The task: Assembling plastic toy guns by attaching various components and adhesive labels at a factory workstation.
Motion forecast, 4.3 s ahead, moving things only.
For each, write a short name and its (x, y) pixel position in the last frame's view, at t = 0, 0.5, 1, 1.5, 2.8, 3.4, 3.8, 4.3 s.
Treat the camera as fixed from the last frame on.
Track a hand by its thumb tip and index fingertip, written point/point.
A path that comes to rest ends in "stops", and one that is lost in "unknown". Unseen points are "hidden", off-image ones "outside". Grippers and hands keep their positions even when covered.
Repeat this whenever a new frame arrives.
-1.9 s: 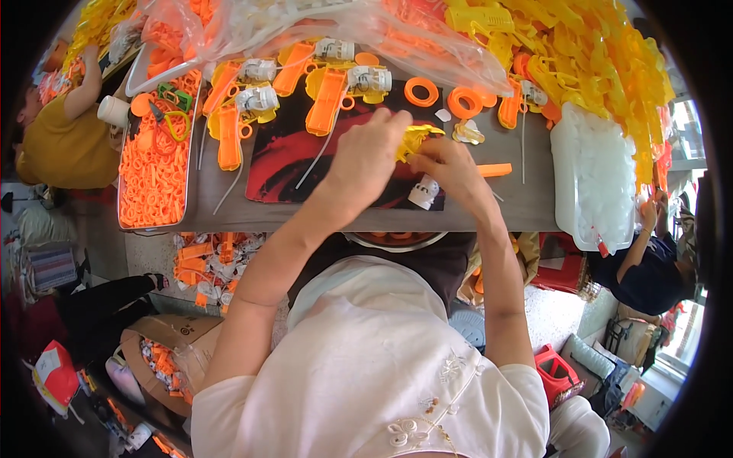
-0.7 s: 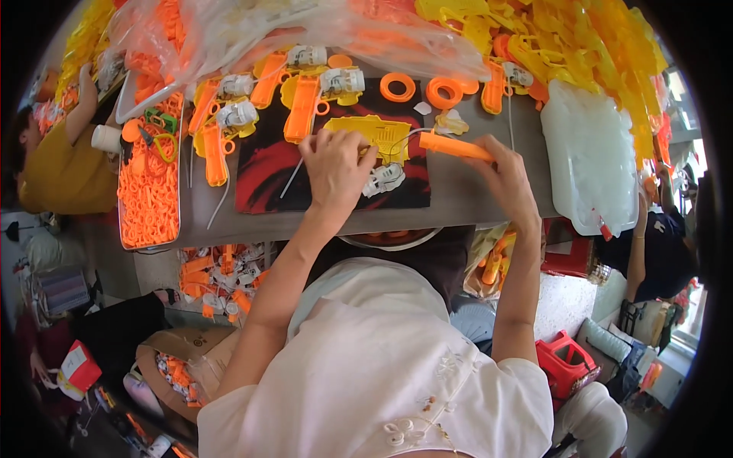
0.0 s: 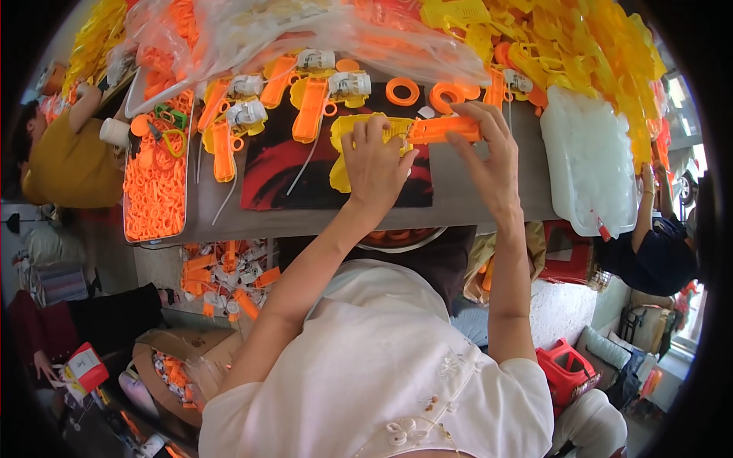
yellow toy gun shell half: (357, 137) (357, 137) (357, 137) (357, 137) (339, 137) (334, 139) (344, 138) (359, 148)
orange battery holder: (444, 131) (455, 124) (386, 119) (350, 151) (351, 158) (349, 156) (350, 154) hidden
left hand: (412, 154)/(402, 145) (392, 163)/(384, 162) (335, 156)/(342, 147) (347, 163)/(344, 131) (356, 181)/(359, 163) (353, 181)/(354, 162) (356, 177)/(357, 158) (363, 159)/(366, 143)
right hand: (454, 135)/(460, 106) (475, 127)/(473, 105) (395, 164)/(380, 148) (410, 175)/(423, 162) (385, 148)/(378, 141) (392, 148)/(383, 140) (389, 151)/(380, 142) (387, 154)/(383, 149)

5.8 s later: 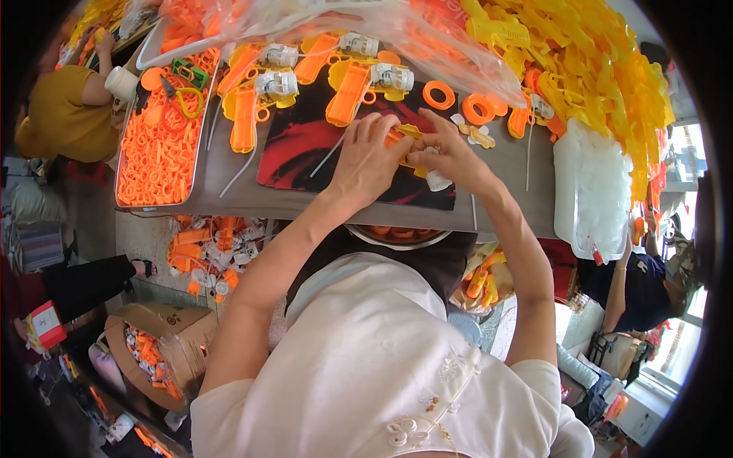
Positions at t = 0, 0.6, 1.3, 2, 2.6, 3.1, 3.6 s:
white motor unit with tube: (439, 179) (439, 179) (439, 179) (439, 179) (438, 169) (454, 161) (444, 161)
left hand: (395, 154)/(407, 142) (396, 153)/(409, 139) (397, 151)/(409, 125) (399, 153)/(406, 126) (404, 158)/(410, 140) (407, 164)/(410, 143) (404, 168)/(407, 160)
right hand: (410, 161)/(413, 157) (413, 157)/(415, 153) (412, 159)/(409, 152) (412, 160)/(418, 145) (431, 190)/(435, 157) (440, 175)/(440, 147) (446, 143)/(448, 130)

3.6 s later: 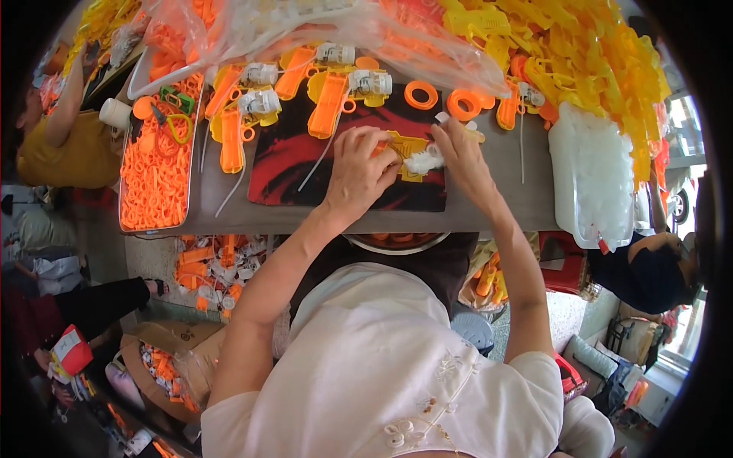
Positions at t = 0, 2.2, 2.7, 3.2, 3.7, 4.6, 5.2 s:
yellow toy gun shell half: (404, 150) (401, 160) (402, 150) (404, 153) (403, 159) (392, 156) (379, 143)
white motor unit with tube: (424, 161) (398, 143) (389, 128) (390, 132) (408, 140) (407, 153) (406, 151)
orange battery holder: (380, 150) (353, 201) (353, 193) (354, 186) (357, 186) (366, 172) hidden
left hand: (391, 172)/(392, 164) (389, 153)/(399, 125) (382, 145)/(393, 108) (382, 150)/(397, 117) (396, 153)/(413, 132) (383, 135)/(390, 123) (397, 169)/(397, 159)
right hand: (430, 142)/(431, 129) (391, 175)/(398, 158) (404, 175)/(421, 116) (395, 178)/(418, 118) (402, 177)/(422, 121) (406, 181)/(428, 138) (409, 182)/(413, 148)

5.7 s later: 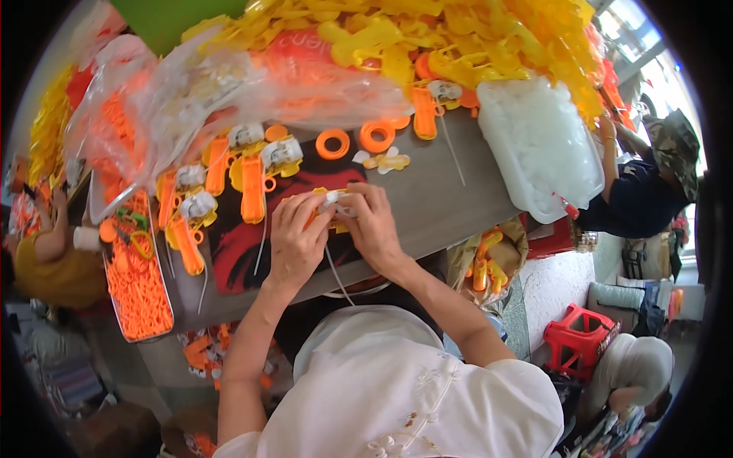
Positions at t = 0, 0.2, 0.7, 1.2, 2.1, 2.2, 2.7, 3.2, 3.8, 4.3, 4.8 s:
yellow toy gun shell half: (321, 206) (318, 202) (329, 209) (329, 212) (322, 213) (322, 213) (318, 215) (313, 206) (316, 207) (305, 206) (318, 213)
white motor unit with tube: (337, 203) (337, 201) (345, 202) (344, 205) (337, 206) (337, 205) (335, 205) (334, 203) (327, 201) stops
orange battery holder: hidden hidden hidden hidden hidden hidden hidden (312, 245) hidden hidden (307, 210)
clear plastic bag of orange parts: (326, 94) (326, 94) (318, 95) (312, 75) (316, 89) stops
small orange ring trigger: hidden hidden hidden hidden (379, 213) (374, 216) (340, 232) (330, 226) (319, 220) hidden hidden
left hand: (325, 225)/(330, 207) (323, 221)/(329, 204) (329, 220)/(332, 202) (332, 224)/(333, 205) (319, 216)/(309, 210) (320, 214)/(311, 208) (319, 212)/(309, 206) (323, 209)/(308, 203) (323, 206)/(311, 198) (331, 217)/(325, 210) (317, 216)/(326, 201)
right hand: (342, 216)/(343, 201) (342, 214)/(343, 199) (363, 80)/(386, 63) (366, 94)/(368, 80) (382, 224)/(383, 217) (380, 227)/(379, 218) (347, 246)/(341, 234) (347, 239)/(329, 224) (351, 210)/(340, 185) (345, 214)/(337, 196) (340, 208)/(337, 195)

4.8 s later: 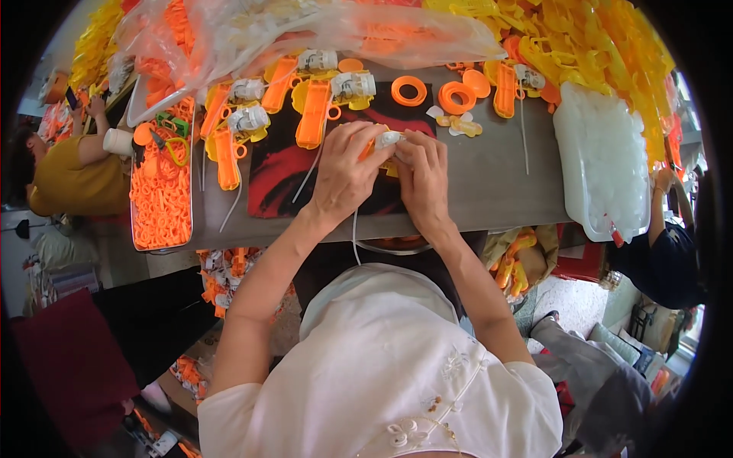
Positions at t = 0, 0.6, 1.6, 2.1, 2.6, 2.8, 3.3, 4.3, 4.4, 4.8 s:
yellow toy gun shell half: (380, 155) (414, 182) (526, 127) (522, 132) stops
white motor unit with tube: (391, 142) (462, 181) (520, 133) (541, 114) stops
orange battery holder: (366, 151) (399, 220) (494, 169) (531, 149) stops
left hand: (374, 160)/(388, 147) (358, 181)/(364, 157) (341, 187)/(348, 175) (329, 138)/(326, 103) (322, 143)/(321, 107) (324, 143)/(323, 109) (324, 145)/(322, 110) (328, 146)/(327, 111) (331, 139)/(329, 103) (333, 140)/(329, 102)
right hand: (399, 160)/(400, 145) (392, 195)/(411, 156) (528, 128)/(532, 109) (498, 108)/(497, 96) (523, 30)/(521, 24) (553, 19)/(557, 17) (524, 1)/(533, 8) outside outside outside

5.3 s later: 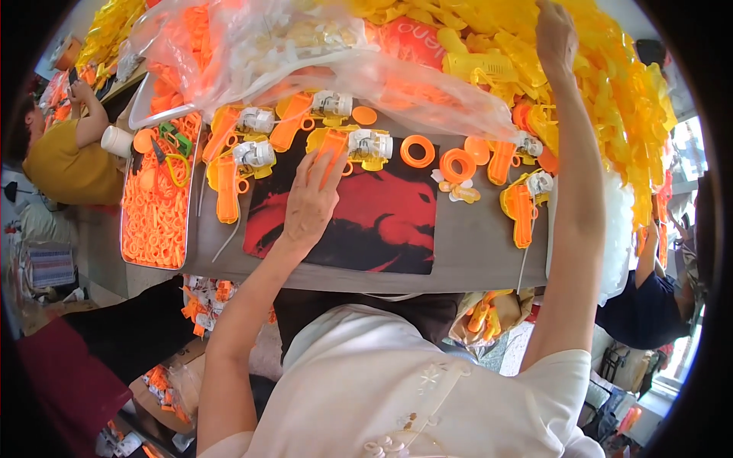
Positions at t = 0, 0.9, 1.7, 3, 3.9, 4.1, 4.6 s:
partly assembled toy gun: (347, 149) (394, 126) stops
yellow toy gun shell half: hidden (326, 213) (290, 216) stops
white motor unit wired to orange battery holder: hidden hidden hidden hidden (167, 293) (199, 274) (335, 290)
left hand: (328, 190)/(344, 154) (270, 252)/(272, 232) (224, 312)/(212, 305) (256, 304)/(257, 286) (165, 305)/(148, 290) (199, 290)/(174, 270) (351, 325)/(343, 328)
right hand: (547, 13)/(544, 6) (384, 195)/(376, 184) (461, 180)/(464, 185) (435, 231)/(434, 234) (335, 277)/(327, 270) (277, 292)/(264, 266) (347, 254)/(318, 257)

